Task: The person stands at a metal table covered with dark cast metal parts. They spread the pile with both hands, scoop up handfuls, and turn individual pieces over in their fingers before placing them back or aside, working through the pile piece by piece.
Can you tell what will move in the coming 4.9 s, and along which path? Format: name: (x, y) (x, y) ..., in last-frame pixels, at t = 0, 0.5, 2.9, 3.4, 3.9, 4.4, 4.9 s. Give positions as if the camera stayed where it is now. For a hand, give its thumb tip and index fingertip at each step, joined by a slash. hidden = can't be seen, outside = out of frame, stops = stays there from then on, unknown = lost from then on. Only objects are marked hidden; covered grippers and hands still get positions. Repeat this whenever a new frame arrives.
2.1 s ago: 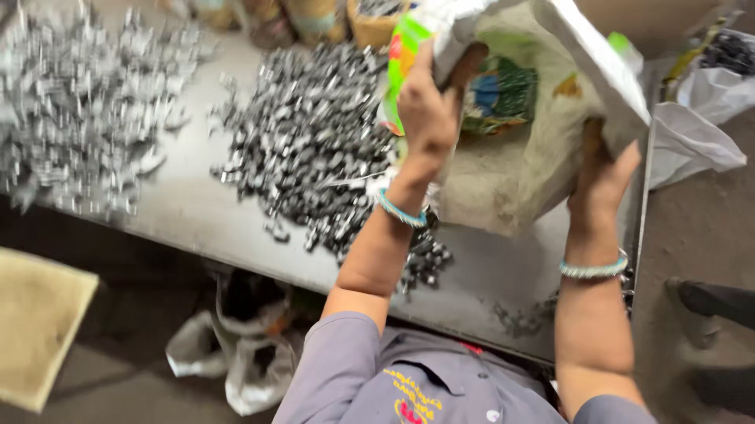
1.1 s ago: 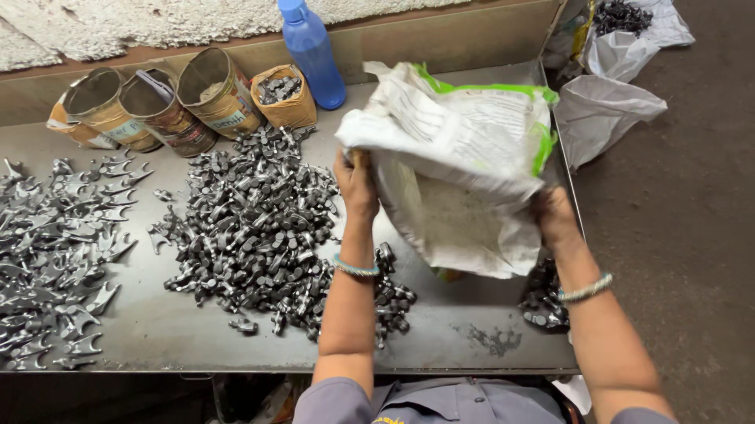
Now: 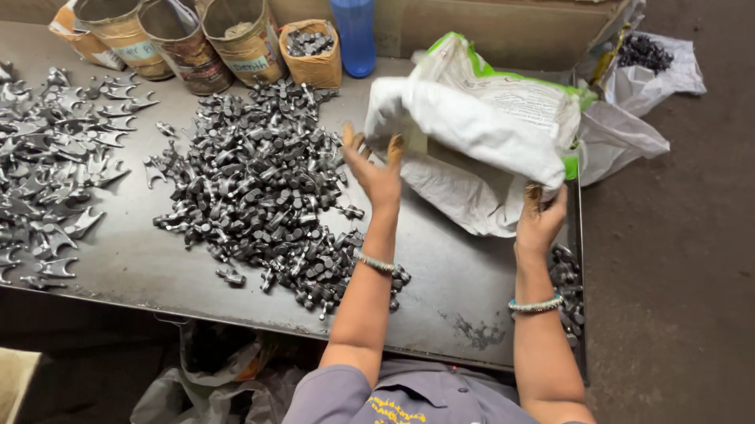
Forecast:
white and green woven sack: (472, 135) (493, 142) (522, 126) (441, 152) stops
pile of dark cast metal parts: (254, 188) (254, 188) (254, 188) (254, 188) (269, 188) (331, 214) (349, 197)
left hand: (404, 138)/(346, 128) (422, 72)/(417, 71) (477, 151)/(460, 80) (226, 244)/(175, 175) (253, 263)/(204, 204) (349, 269)/(315, 206) unknown
right hand: (529, 176)/(551, 168) (551, 156)/(537, 161) (476, 148)/(490, 130) (254, 255)/(221, 207) (269, 255)/(253, 224) (358, 264)/(345, 229) (436, 285)/(416, 228)

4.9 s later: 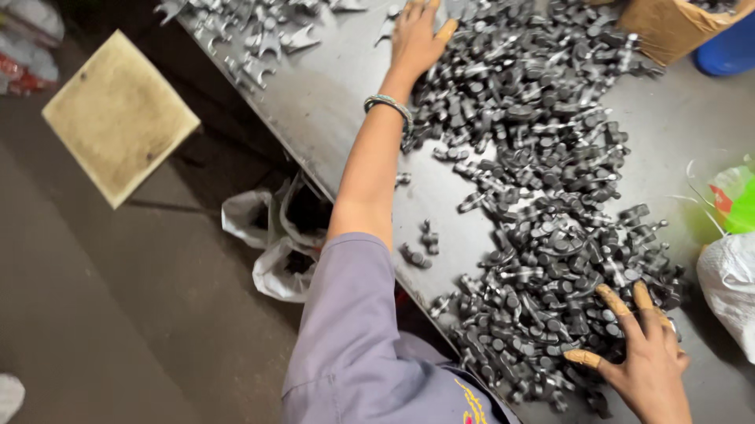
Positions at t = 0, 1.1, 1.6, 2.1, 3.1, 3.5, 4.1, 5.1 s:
pile of dark cast metal parts: (549, 194) (535, 192) (518, 202) (525, 199) (527, 251) (517, 253) (534, 246) (547, 256)
silver fork-shaped metal part: (385, 33) (385, 33) outside hidden hidden hidden hidden hidden
right hand: (572, 357)/(604, 292) (561, 353)/(596, 287) (555, 365)/(585, 299) (554, 365)/(593, 307) (549, 358)/(596, 311) (496, 410)/(528, 380) (542, 367)/(550, 338) (543, 356)/(573, 341)

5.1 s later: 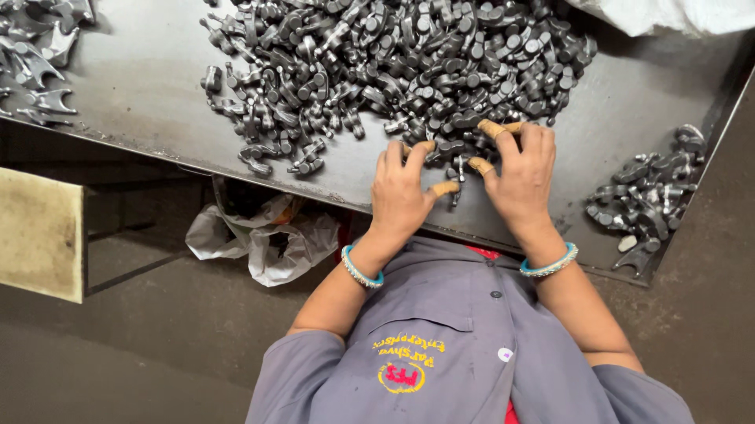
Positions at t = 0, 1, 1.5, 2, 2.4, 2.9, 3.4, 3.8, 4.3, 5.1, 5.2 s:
first handful of dark metal parts: hidden (551, 201) (526, 205) (451, 202) (460, 214) (468, 221) (465, 216) (452, 207) stops
dark metal rocker arm: hidden hidden hidden hidden hidden (539, 177) (497, 203) hidden hidden hidden hidden
dark metal rocker arm: hidden hidden hidden hidden hidden hidden hidden (506, 170) (486, 198) hidden hidden
left hand: (454, 187)/(431, 139) (492, 191)/(475, 153) (487, 182)/(502, 190) (449, 167)/(468, 185) (467, 180)/(484, 196) (469, 175)/(493, 200) (468, 173)/(497, 184) (448, 172)/(475, 181) (454, 178)/(477, 181) (447, 180)/(462, 177) (449, 181)/(464, 178)
right hand: (476, 161)/(487, 128) (568, 205)/(545, 192) (548, 203)/(535, 188) (499, 210)/(521, 194) (539, 213)/(547, 197) (525, 188)/(552, 171) (522, 198)/(526, 185) (512, 181)/(522, 171) (521, 190)/(520, 182) (533, 180)/(523, 165) (534, 181)/(522, 167)

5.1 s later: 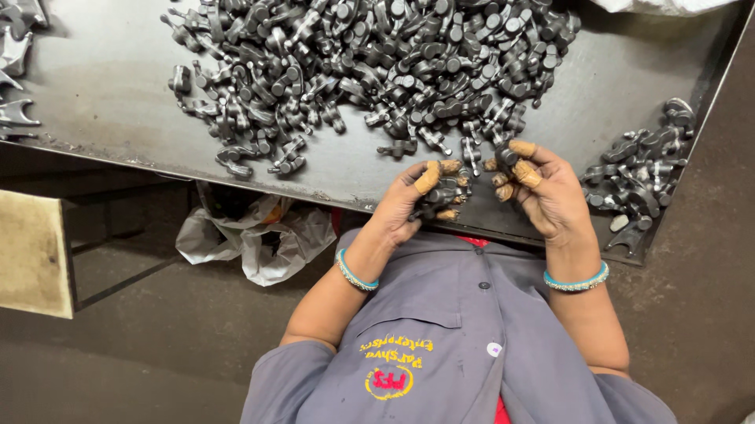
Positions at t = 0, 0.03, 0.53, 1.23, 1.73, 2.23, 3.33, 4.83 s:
first handful of dark metal parts: (438, 197) (438, 197) (445, 181) hidden hidden hidden hidden hidden
dark metal rocker arm: (507, 160) (506, 159) (471, 170) hidden hidden hidden hidden hidden
second handful of dark metal parts: hidden hidden hidden hidden (443, 179) (475, 182) (474, 182) (436, 175)
dark metal rocker arm: hidden hidden hidden hidden (477, 169) (515, 178) (534, 184) hidden
left hand: (433, 169)/(448, 165) (435, 170)/(450, 165) (420, 143)/(463, 150) (494, 78)/(502, 41) (440, 195)/(432, 138) (480, 189)/(481, 159) (479, 177)/(478, 166) (424, 136)/(450, 148)
right hand: (521, 164)/(510, 149) (522, 164)/(508, 150) (477, 179)/(489, 155) (482, 181)/(483, 150) (473, 179)/(484, 163) (531, 181)/(516, 170) (541, 182)/(530, 176) (487, 167)/(499, 141)

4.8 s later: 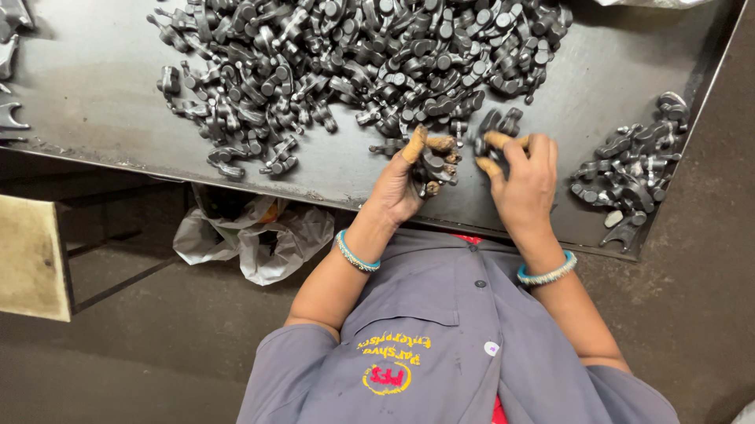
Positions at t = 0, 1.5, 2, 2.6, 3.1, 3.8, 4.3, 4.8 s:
second handful of dark metal parts: (429, 172) (439, 179) (460, 195) (451, 182) hidden hidden hidden hidden
dark metal rocker arm: hidden (494, 185) (478, 184) hidden hidden hidden hidden hidden
dark metal rocker arm: hidden (509, 125) (509, 125) (524, 138) hidden hidden hidden hidden
dark metal rocker arm: hidden hidden hidden hidden hidden (500, 135) (536, 164) hidden
left hand: (417, 134)/(444, 145) (424, 135)/(455, 150) (453, 150)/(490, 163) (441, 138)/(477, 146) unknown
right hand: (481, 164)/(492, 138) (500, 195)/(510, 179) (508, 167)/(514, 149) (531, 139)/(537, 124) outside (512, 133)/(514, 118) (563, 155)/(554, 158) (512, 163)/(510, 126)

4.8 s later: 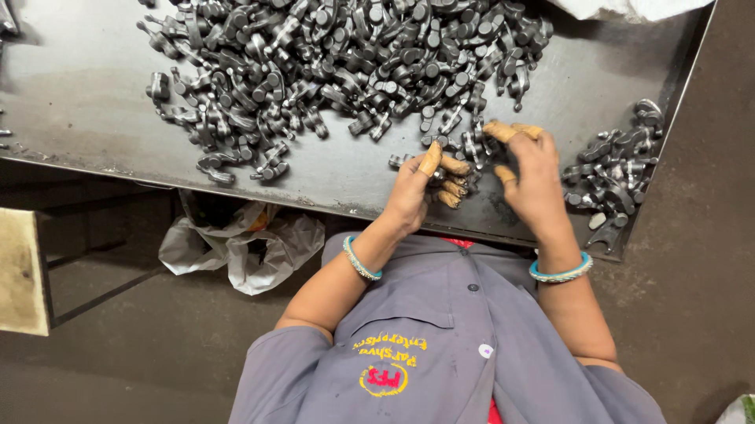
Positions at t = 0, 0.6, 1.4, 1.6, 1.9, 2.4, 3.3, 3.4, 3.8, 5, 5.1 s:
third handful of dark metal parts: (441, 180) (446, 196) (425, 195) (429, 198) (429, 198) (442, 191) (435, 195) (439, 196) (444, 196) (437, 191) (437, 190)
dark metal rocker arm: (495, 147) (511, 177) hidden hidden hidden hidden hidden hidden hidden hidden hidden
dark metal rocker arm: hidden hidden (488, 164) (487, 161) (482, 150) (510, 153) hidden hidden hidden hidden hidden
dark metal rocker arm: hidden hidden hidden hidden hidden hidden (518, 162) (520, 161) (478, 159) hidden hidden
dark metal rocker arm: hidden hidden hidden hidden hidden hidden hidden hidden hidden (476, 173) (451, 182)
left hand: (436, 148)/(460, 165) (461, 180)/(473, 170) (449, 192)/(449, 173) (457, 197)/(452, 174) (457, 197)/(454, 175) (465, 185)/(469, 166) (436, 160)/(458, 163) (442, 163)/(459, 166) (438, 158)/(466, 169) (423, 154)/(455, 156) (420, 150)/(455, 153)
right hand: (499, 169)/(497, 133) (531, 171)/(511, 162) (509, 163)/(514, 144) (512, 165)/(518, 146) (475, 147)/(492, 124) (514, 159)/(530, 141) (508, 177)/(528, 154) (503, 170)/(528, 150) (490, 170)/(497, 155) (493, 168)/(496, 150) (488, 174)/(492, 155)

